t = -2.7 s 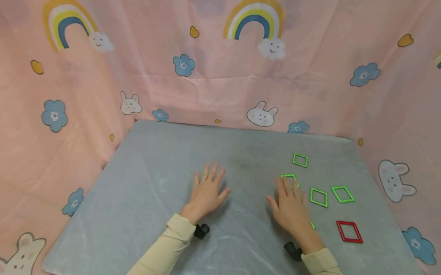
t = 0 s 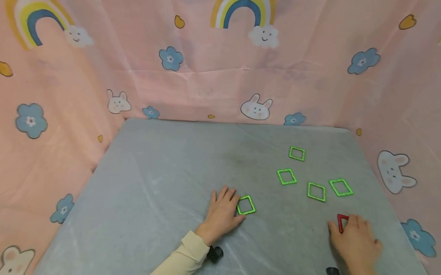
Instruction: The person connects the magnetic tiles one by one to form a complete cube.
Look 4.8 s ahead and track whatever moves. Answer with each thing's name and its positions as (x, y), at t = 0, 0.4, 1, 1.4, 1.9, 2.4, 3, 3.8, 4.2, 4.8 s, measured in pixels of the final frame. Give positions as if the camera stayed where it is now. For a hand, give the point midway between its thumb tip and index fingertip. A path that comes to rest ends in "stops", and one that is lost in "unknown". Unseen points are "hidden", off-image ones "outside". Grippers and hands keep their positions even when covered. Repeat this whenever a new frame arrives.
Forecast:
green square magnetic tile: (245, 205) (245, 206) (244, 206) (244, 206) (244, 206) (243, 206) (243, 206) (243, 206) (243, 206) (243, 215)
red square magnetic tile: (349, 225) (348, 225) (347, 223) (338, 220) (299, 208) (271, 203) (253, 201) (247, 200) (248, 200) (248, 205)
right hand: (343, 222) (348, 229) (350, 229) (343, 223) (304, 213) (277, 200) (260, 198) (252, 197) (254, 196) (304, 197)

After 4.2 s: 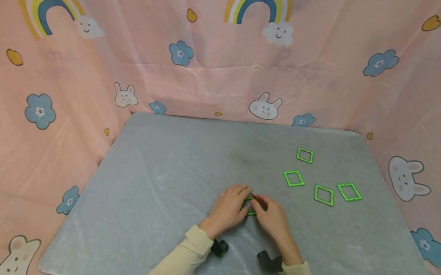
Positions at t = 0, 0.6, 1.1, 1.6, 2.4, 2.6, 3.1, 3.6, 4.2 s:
green square magnetic tile: (249, 207) (250, 216) (248, 216) (248, 215) (248, 214) (247, 214) (246, 210) (243, 206) (243, 206)
red square magnetic tile: (255, 201) (255, 206) (253, 204) (252, 204) (248, 201) (248, 200) (246, 196) (243, 193) (242, 192)
green square magnetic tile: (349, 192) (349, 192) (349, 192) (349, 192) (341, 188) (330, 186) (301, 191) (280, 195) (262, 198)
left hand: (257, 197) (260, 200) (257, 201) (255, 202) (253, 198) (252, 198) (250, 195) (247, 191) (246, 191)
right hand: (260, 196) (312, 200) (355, 207) (356, 196) (348, 189) (335, 189) (307, 193) (287, 198) (269, 201)

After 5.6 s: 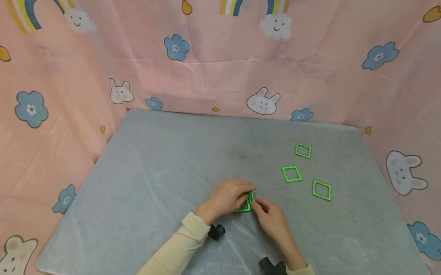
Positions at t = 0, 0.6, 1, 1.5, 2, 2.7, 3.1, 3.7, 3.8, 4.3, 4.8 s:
green square magnetic tile: (322, 190) (322, 190) (322, 190) (322, 190) (322, 189) (323, 191) (321, 193) (319, 195) (318, 195) (309, 196) (297, 198)
right hand: (258, 199) (269, 198) (296, 192) (316, 189) (318, 189) (324, 189) (324, 191) (325, 196) (325, 197) (313, 198) (300, 199)

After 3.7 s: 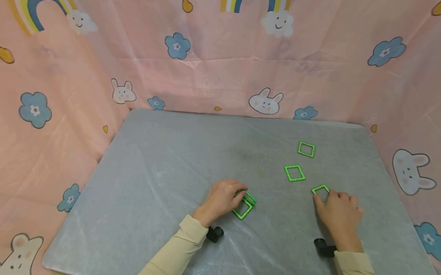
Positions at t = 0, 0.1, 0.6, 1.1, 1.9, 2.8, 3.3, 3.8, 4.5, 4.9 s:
green square magnetic tile: (322, 195) (322, 195) (312, 196) (299, 197) (276, 197) (257, 201) (254, 203) (254, 207) (252, 198) (251, 198)
left hand: (252, 189) (252, 189) (252, 189) (251, 190) (250, 191) (248, 191) (256, 193) (259, 197) (253, 193) (252, 192)
right hand: (328, 196) (328, 197) (316, 197) (303, 199) (284, 195) (264, 200) (262, 201) (273, 198) (287, 193) (308, 182)

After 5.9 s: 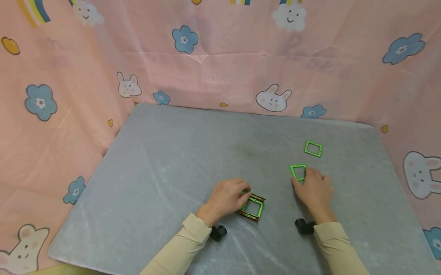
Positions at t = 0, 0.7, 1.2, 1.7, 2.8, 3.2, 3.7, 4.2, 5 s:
green square magnetic tile: (299, 173) (300, 177) (295, 182) (289, 189) (275, 199) (268, 200) stops
right hand: (304, 172) (307, 175) (302, 180) (296, 187) (282, 200) (278, 200) (272, 200) (271, 200) (268, 205)

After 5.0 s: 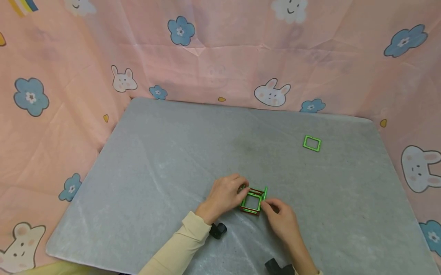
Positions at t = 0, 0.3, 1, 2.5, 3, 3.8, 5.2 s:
right hand: (267, 201) (265, 204) (282, 194) (310, 158) (312, 154) (316, 143) (311, 148)

